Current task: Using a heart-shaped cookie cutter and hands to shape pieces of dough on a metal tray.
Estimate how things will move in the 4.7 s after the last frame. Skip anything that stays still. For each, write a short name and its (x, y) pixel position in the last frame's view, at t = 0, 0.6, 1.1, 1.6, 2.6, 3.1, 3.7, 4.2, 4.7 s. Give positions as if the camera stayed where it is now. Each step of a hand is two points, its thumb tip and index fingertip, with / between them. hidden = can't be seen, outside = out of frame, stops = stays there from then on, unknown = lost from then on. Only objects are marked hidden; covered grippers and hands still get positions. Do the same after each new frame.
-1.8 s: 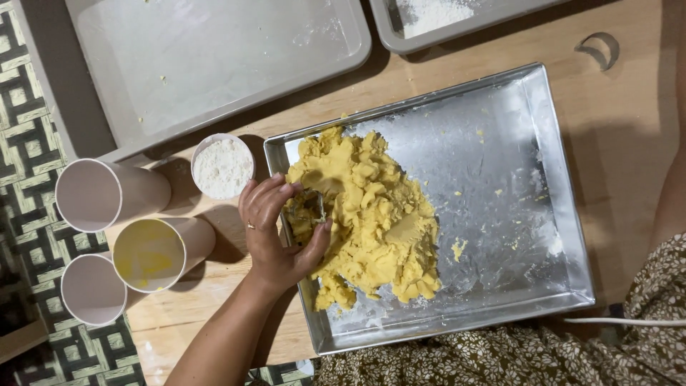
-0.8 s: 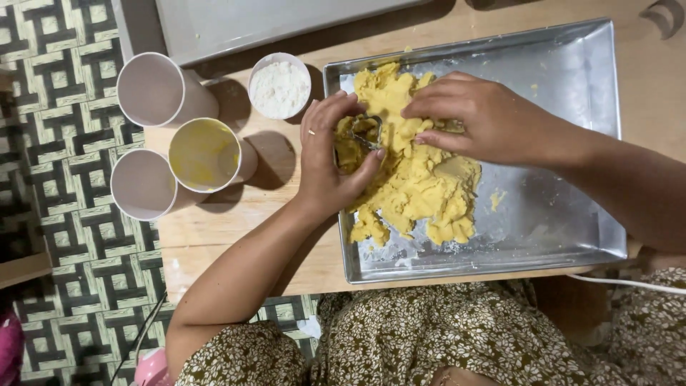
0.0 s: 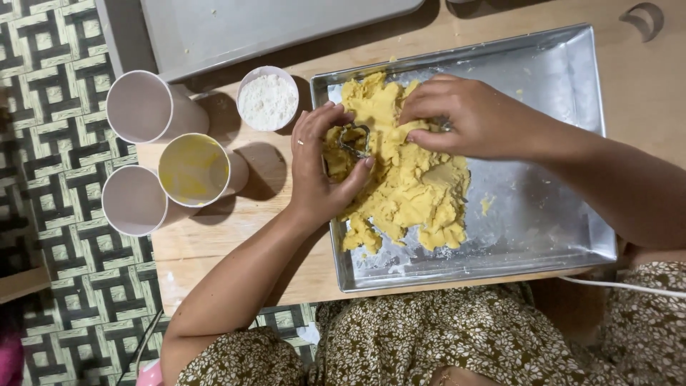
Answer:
heart-shaped metal cookie cutter: (354, 140) (354, 141) (354, 137) (357, 140) (355, 138) (377, 176) (344, 137) stops
small lump of yellow dough: hidden (432, 127) (486, 114) (511, 117) (528, 94) (503, 107) (490, 109) (493, 115) (505, 113)
left hand: (369, 157)/(341, 108) (369, 158)/(342, 111) (368, 156)/(341, 109) (369, 159)/(344, 113) (369, 156)/(343, 111) (393, 191)/(362, 139) (362, 151)/(324, 105) (364, 155)/(330, 109) (365, 156)/(331, 109)
right hand: (409, 134)/(401, 122) (432, 135)/(411, 123) (498, 118)/(477, 98) (490, 119)/(475, 115) (535, 57)/(495, 75) (486, 124)/(469, 101) (478, 131)/(466, 111) (480, 132)/(462, 112) (481, 123)/(462, 106)

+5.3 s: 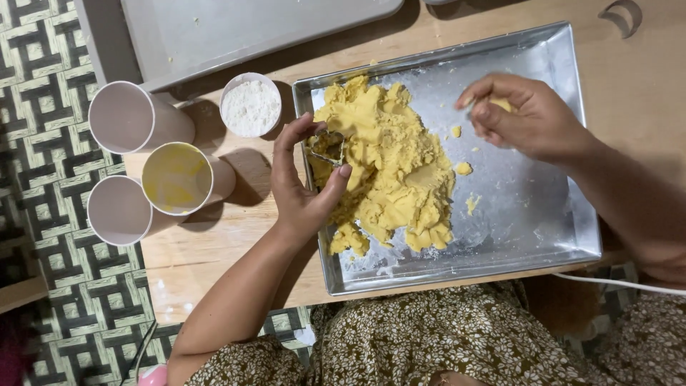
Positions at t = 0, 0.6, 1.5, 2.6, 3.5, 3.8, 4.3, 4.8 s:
small lump of yellow dough: (501, 107) (522, 80) (522, 114) (488, 105) (488, 89) stops
right hand: (477, 110)/(461, 111) (509, 82)/(497, 69) (494, 109)/(471, 98) (497, 116)/(485, 87) (479, 140)/(488, 75) (479, 138)/(484, 71) (483, 127)/(498, 60) (486, 137)/(501, 62)

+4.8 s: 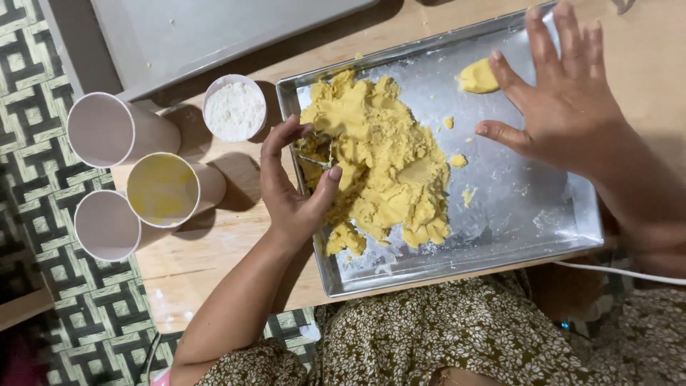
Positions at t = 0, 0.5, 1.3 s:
heart-shaped metal cookie cutter: (315, 150) (324, 149) (329, 155)
left hand: (332, 164)/(293, 121) (343, 167)/(305, 128) (345, 173)/(309, 133)
right hand: (480, 127)/(493, 47) (460, 144)/(467, 61) (464, 135)/(472, 48)

